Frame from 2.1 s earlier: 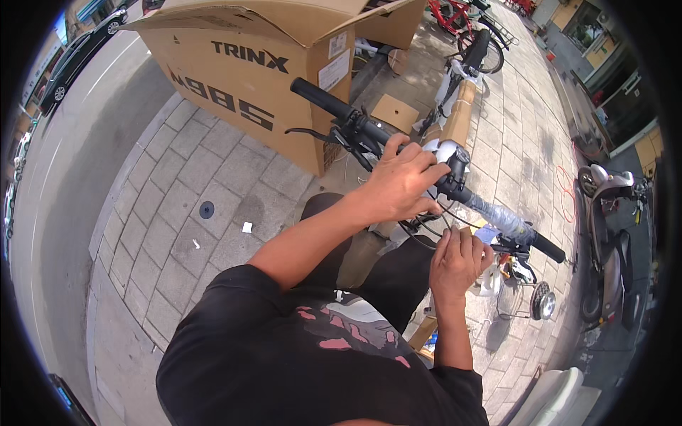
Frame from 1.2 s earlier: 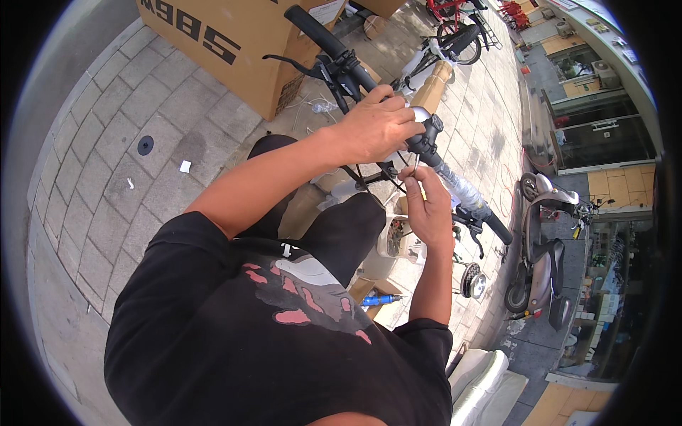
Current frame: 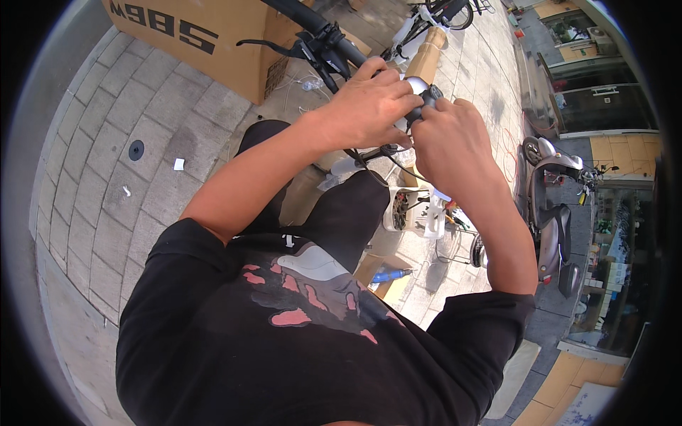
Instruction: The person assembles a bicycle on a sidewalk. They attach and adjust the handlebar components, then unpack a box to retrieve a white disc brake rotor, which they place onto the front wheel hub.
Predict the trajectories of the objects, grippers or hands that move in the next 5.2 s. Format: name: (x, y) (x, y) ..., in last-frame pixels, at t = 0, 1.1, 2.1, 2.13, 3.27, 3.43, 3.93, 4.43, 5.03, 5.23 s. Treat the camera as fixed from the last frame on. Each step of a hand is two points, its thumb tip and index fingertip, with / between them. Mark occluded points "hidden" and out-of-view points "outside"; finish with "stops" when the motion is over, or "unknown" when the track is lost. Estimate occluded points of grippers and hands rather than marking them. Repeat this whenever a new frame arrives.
small silver hex key: hidden (400, 135) (410, 138) (409, 137) (406, 141) (400, 152) (410, 139) (410, 134) (401, 139) (403, 150)
left hand: (400, 134)/(417, 103) (388, 139)/(414, 98) (395, 137)/(416, 103) (396, 138)/(416, 103) (388, 137)/(418, 101) (384, 132)/(417, 100) (392, 134)/(419, 102) (401, 138)/(420, 101) (390, 137)/(415, 103) (392, 138)/(417, 101)
right hand: (427, 142)/(429, 148) (401, 144)/(407, 142) (415, 145)/(428, 150) (416, 145)/(429, 150) (402, 147)/(412, 151) (397, 154)/(407, 156) (415, 146)/(428, 152) (418, 141)/(433, 145) (400, 149)/(410, 153) (402, 153)/(413, 156)

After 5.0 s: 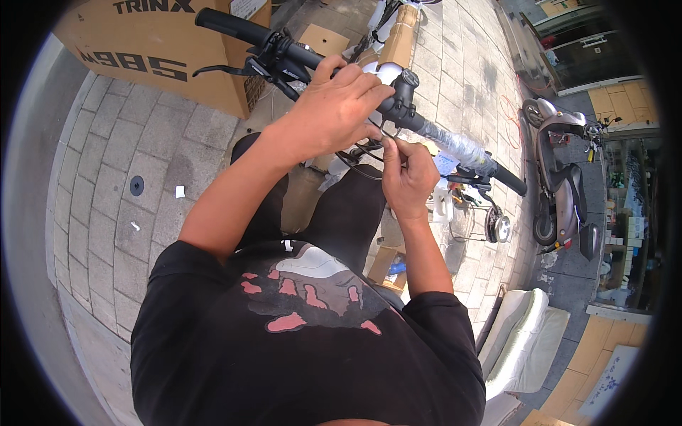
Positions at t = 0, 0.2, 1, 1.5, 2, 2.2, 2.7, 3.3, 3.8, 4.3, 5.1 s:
small silver hex key: (384, 131) (386, 144) (390, 130) (394, 127) (394, 132) (401, 127) (424, 129) (427, 126) (436, 126) (425, 128) (437, 121)
left hand: (371, 132)/(390, 91) (374, 132)/(392, 89) (382, 113)/(397, 89) (384, 99)/(394, 90) (382, 100)/(395, 90) (379, 97)/(393, 83) (372, 56)/(358, 51) (373, 62)/(364, 56) (404, 121)/(390, 90) (417, 129)/(394, 100) (420, 130)/(397, 102)
right hand: (385, 141)/(396, 145) (386, 146)/(398, 148) (399, 134)/(418, 142) (402, 131)/(420, 133) (398, 138)/(408, 142) (399, 137)/(409, 141) (426, 136)/(436, 137) (433, 134)/(445, 132) (442, 132)/(458, 131) (433, 132)/(453, 132) (448, 123)/(458, 118)

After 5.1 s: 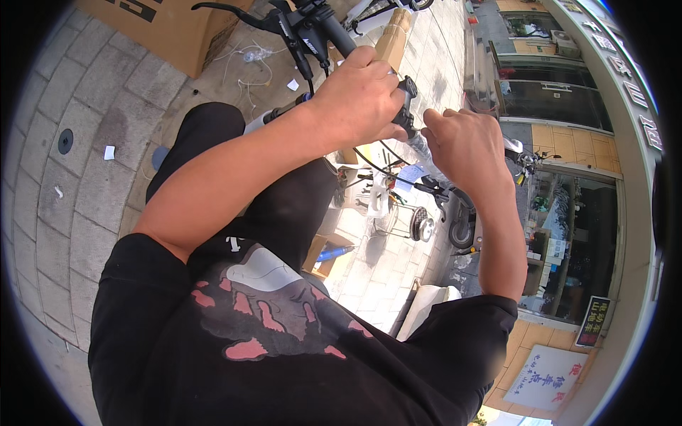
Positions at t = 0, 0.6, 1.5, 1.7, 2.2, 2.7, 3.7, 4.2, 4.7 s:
small silver hex key: (419, 130) (410, 146) (410, 133) (410, 135) (407, 138) (392, 127) (404, 126) (403, 129) (402, 132)
left hand: (398, 133)/(384, 102) (394, 134)/(382, 101) (393, 134)/(385, 104) (391, 134)/(386, 103) (388, 134)/(386, 101) (378, 125)/(382, 93) (383, 126)/(380, 97) (374, 123)/(387, 94) (377, 127)/(388, 97)
right hand: (429, 134)/(440, 134) (420, 151)/(435, 151) (422, 142)/(440, 146) (419, 136)/(438, 141) (415, 145)/(423, 147) (390, 138)/(392, 139) (407, 137)/(421, 144) (419, 134)/(421, 143) (411, 139)/(424, 145)

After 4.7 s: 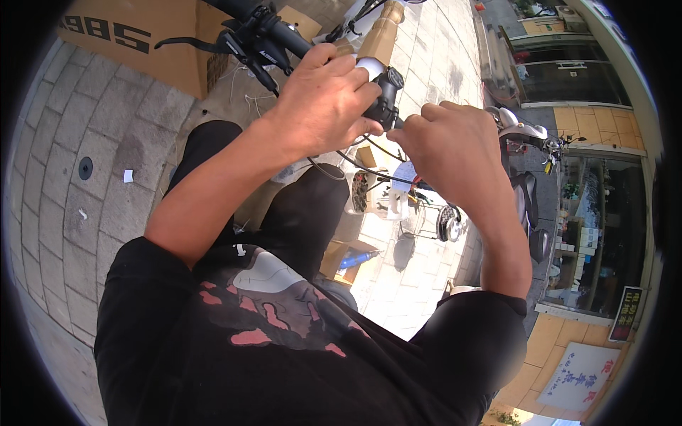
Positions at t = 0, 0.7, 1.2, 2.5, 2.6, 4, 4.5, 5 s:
small silver hex key: (391, 128) (375, 127) (386, 123) (391, 126) (391, 128) (391, 126) (393, 126) hidden
right hand: (402, 135)/(418, 139) (379, 135)/(388, 138) (391, 135)/(409, 145) (396, 138)/(405, 138) (394, 138)/(401, 138) (394, 134)/(423, 146) (393, 133)/(428, 141) (403, 127)/(406, 132)

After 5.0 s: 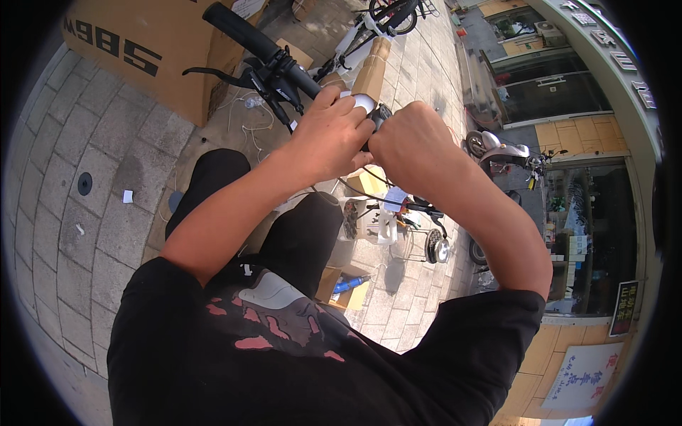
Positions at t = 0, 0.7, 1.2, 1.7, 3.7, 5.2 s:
right hand: (394, 157)/(396, 161) (381, 164)/(396, 167) (374, 160)/(394, 172) (376, 162)/(390, 171) (381, 159)/(413, 170) (380, 161)/(404, 165)

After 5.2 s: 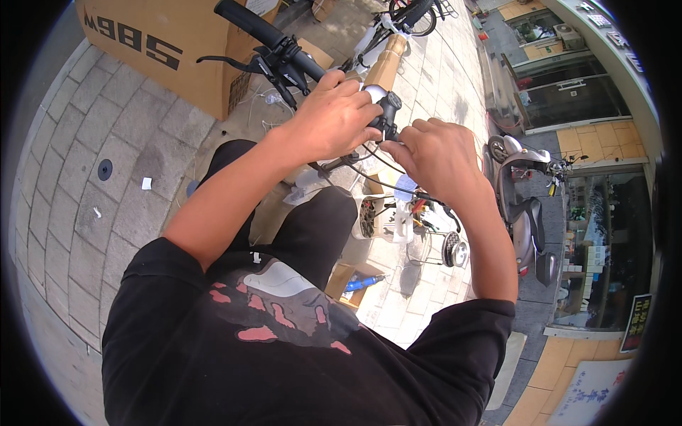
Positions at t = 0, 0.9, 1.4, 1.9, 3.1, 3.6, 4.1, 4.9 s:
right hand: (388, 148)/(413, 153) (397, 137)/(397, 143) (391, 136)/(406, 141) (383, 143)/(411, 150) (377, 145)/(379, 148) (385, 146)/(402, 154) (382, 141)/(409, 152) (395, 140)/(393, 141)

